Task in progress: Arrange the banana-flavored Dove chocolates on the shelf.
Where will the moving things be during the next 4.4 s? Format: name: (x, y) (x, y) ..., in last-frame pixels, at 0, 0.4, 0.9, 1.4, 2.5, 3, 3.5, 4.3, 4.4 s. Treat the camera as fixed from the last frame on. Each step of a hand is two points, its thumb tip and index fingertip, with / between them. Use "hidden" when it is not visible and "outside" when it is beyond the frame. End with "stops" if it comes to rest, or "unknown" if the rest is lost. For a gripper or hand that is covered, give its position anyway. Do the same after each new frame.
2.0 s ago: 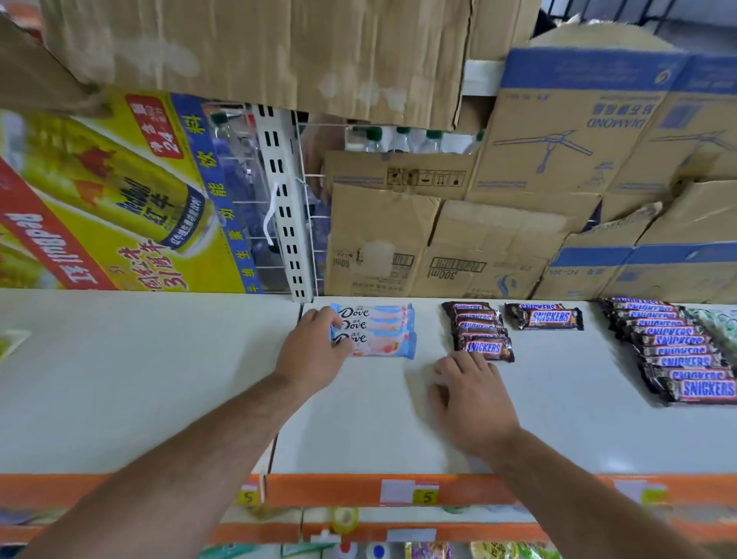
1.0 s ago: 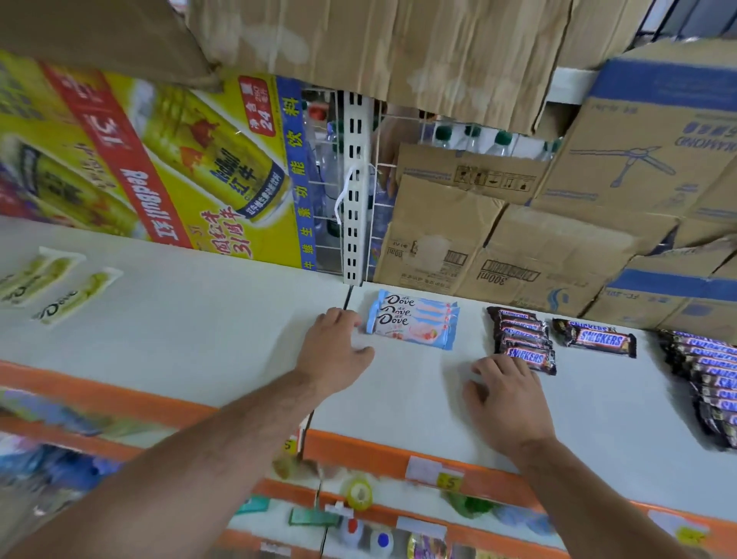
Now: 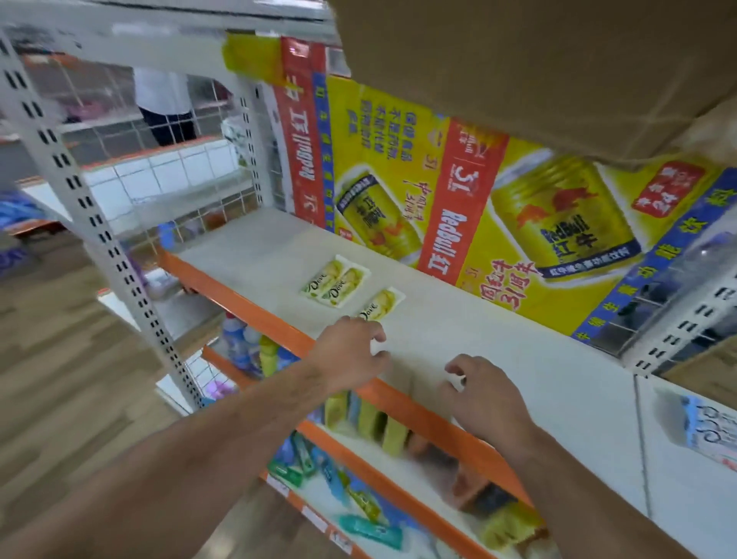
yellow banana Dove bar: (344, 286) (344, 286) (381, 290) (408, 296) (550, 345) (586, 353) (580, 351) (577, 342) (577, 342)
yellow banana Dove bar: (379, 305) (379, 305) (379, 328) (428, 347) (548, 402) (600, 425) (592, 421) (573, 356) (573, 354)
left hand: (387, 350)/(383, 336) (328, 308)/(333, 299) (360, 301)/(352, 311) (388, 306)/(386, 290) (527, 344)/(533, 332) (563, 357)/(562, 331) (552, 346)/(556, 330) (500, 332)/(503, 311) (500, 331)/(503, 311)
right hand: (443, 380)/(444, 368) (391, 329)/(392, 319) (392, 326)/(382, 311) (441, 352)/(444, 331) (576, 423)/(575, 407) (633, 440)/(636, 428) (622, 438)/(622, 425) (603, 368)/(594, 355) (601, 365)/(592, 353)

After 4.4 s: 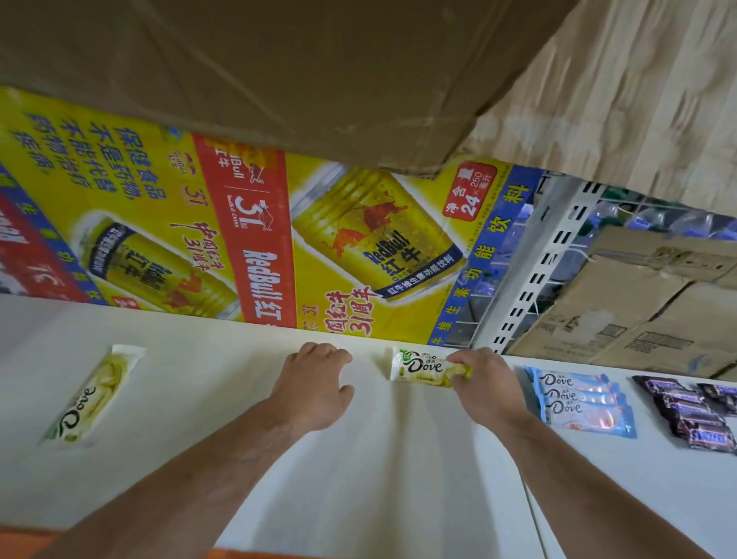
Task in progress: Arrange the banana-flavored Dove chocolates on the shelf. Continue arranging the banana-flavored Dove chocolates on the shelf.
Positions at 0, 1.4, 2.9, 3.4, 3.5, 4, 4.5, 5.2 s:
yellow banana Dove bar: (431, 355) (431, 355) (431, 355) (431, 355) (431, 355) (428, 355) (419, 376) (413, 347)
yellow banana Dove bar: (431, 369) (430, 368) (430, 368) (430, 368) (430, 368) (426, 363) (419, 383) (413, 353)
yellow banana Dove bar: (96, 394) (89, 385) (338, 427) (427, 381) (424, 375) (419, 374) (414, 393) (410, 364)
left hand: (353, 379)/(352, 349) (152, 410)/(152, 378) (302, 387)/(309, 362) (387, 397)/(381, 372) (390, 398)/(383, 372) (402, 388)/(381, 354) (402, 394)/(404, 373) (387, 363)/(385, 341)
right hand: (457, 372)/(447, 359) (207, 426)/(204, 408) (332, 452)/(344, 419) (436, 401)/(432, 375) (433, 396)/(432, 368) (443, 383)/(443, 347) (438, 403)/(432, 378) (433, 366)/(437, 350)

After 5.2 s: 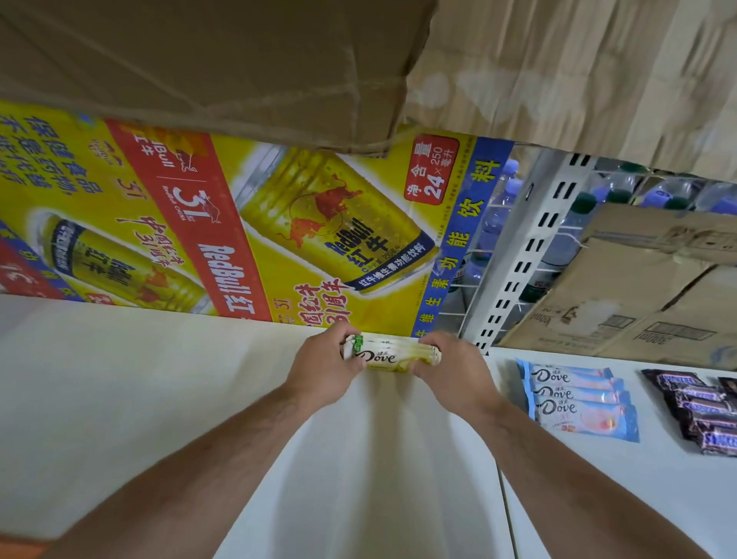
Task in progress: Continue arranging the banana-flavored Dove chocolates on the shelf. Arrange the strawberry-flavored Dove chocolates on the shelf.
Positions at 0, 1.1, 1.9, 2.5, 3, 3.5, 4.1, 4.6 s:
stack of blue strawberry Dove bars: (578, 400) (578, 400) (581, 396) (564, 394) (567, 404) (558, 375) (555, 364) (558, 366)
left hand: (362, 360)/(361, 336) (360, 365)/(344, 346) (529, 421)/(531, 388) (569, 425)/(529, 349) (559, 432)/(557, 388) (537, 389)/(534, 354) (524, 371)/(512, 340) (570, 412)/(562, 386)
right hand: (411, 363)/(417, 345) (422, 370)/(440, 347) (567, 424)/(564, 411) (593, 421)/(590, 382) (603, 426)/(589, 376) (598, 392)/(592, 360) (587, 375)/(593, 360) (622, 413)/(624, 395)

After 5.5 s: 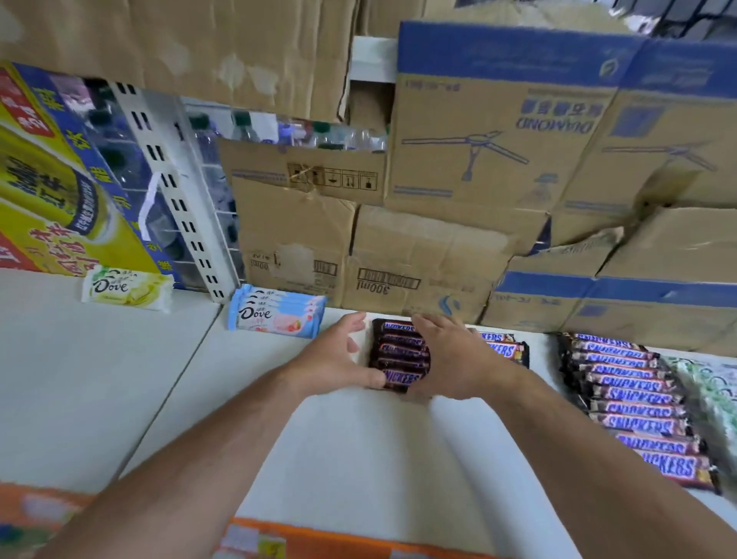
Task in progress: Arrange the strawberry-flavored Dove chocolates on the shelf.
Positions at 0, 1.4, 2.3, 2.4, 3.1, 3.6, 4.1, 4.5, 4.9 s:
stack of small Snickers bars: (400, 353) (386, 333) (387, 323) stops
pair of Snickers bars: (499, 348) (499, 348) (499, 348) (499, 348) (499, 348) (499, 348) (499, 348) (499, 348) (480, 345)
left hand: (387, 382)/(367, 314) (375, 349)/(377, 313) (371, 354)/(378, 328) (372, 350)/(379, 323) (370, 349)/(378, 318) (372, 357)/(381, 325) (407, 386)/(408, 383) (450, 378)/(454, 367) (463, 369)/(460, 363)
right hand: (401, 392)/(412, 311) (390, 349)/(394, 317) (383, 336)/(401, 309) (383, 337)/(401, 311) (402, 341)/(408, 321) (406, 342)/(410, 327) (432, 388)/(434, 381) (487, 371)/(488, 354) (498, 360)/(494, 343)

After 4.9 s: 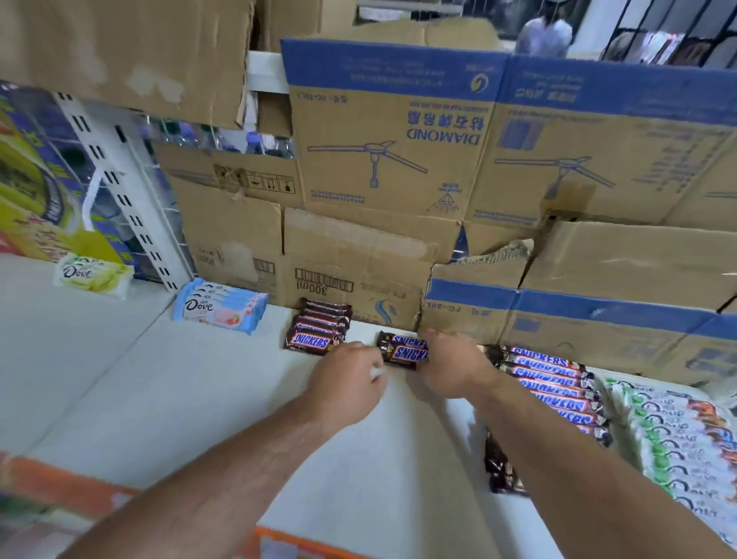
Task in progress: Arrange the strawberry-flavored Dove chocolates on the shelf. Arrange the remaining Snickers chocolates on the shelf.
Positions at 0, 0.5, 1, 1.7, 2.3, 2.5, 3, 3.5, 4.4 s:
pair of Snickers bars: (411, 350) (403, 363) (410, 342) (407, 332) stops
row of large Snickers bars: (550, 409) (550, 409) (550, 409) (550, 409) (550, 409) (550, 409) (550, 409) (550, 422) (545, 433)
left hand: (380, 371)/(381, 365) (392, 370)/(392, 353) (393, 337)/(389, 320) (386, 349)/(390, 333) (401, 355)/(403, 347) (431, 376)/(435, 360) (519, 374)/(522, 365) (586, 478)/(561, 379) (561, 492)/(543, 357)
right hand: (420, 365)/(423, 349) (415, 379)/(416, 359) (421, 344)/(422, 336) (424, 339)/(432, 327) (431, 343)/(448, 334) (444, 377)/(455, 357) (523, 433)/(529, 396) (568, 369)/(561, 367) (533, 396)/(539, 392)

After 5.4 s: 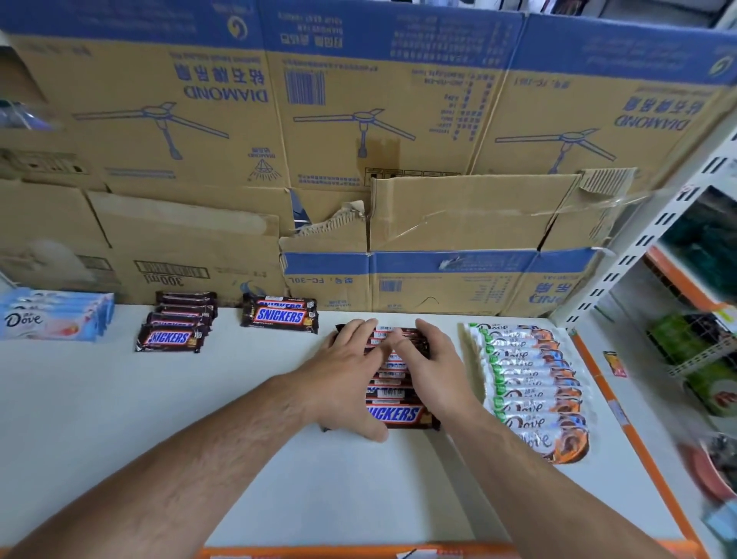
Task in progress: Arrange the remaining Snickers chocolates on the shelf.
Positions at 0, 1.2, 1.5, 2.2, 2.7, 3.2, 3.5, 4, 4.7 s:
row of large Snickers bars: (383, 378) (383, 344) (378, 350) (380, 349) (381, 347) (381, 348) (378, 347) (379, 349) (384, 345)
left hand: (388, 432)/(394, 328) (397, 397)/(378, 309) (360, 393)/(308, 317) (354, 394)/(337, 382) (357, 390)/(340, 377) (371, 376)/(355, 323) (376, 351)/(356, 318) (369, 341)/(346, 306) (416, 369)/(421, 327)
right hand: (396, 332)/(416, 315) (376, 365)/(405, 311) (384, 386)/(418, 321) (396, 381)/(429, 327) (398, 380)/(429, 325) (393, 398)/(408, 342) (381, 380)/(404, 333) (383, 391)/(403, 332) (427, 411)/(435, 386)

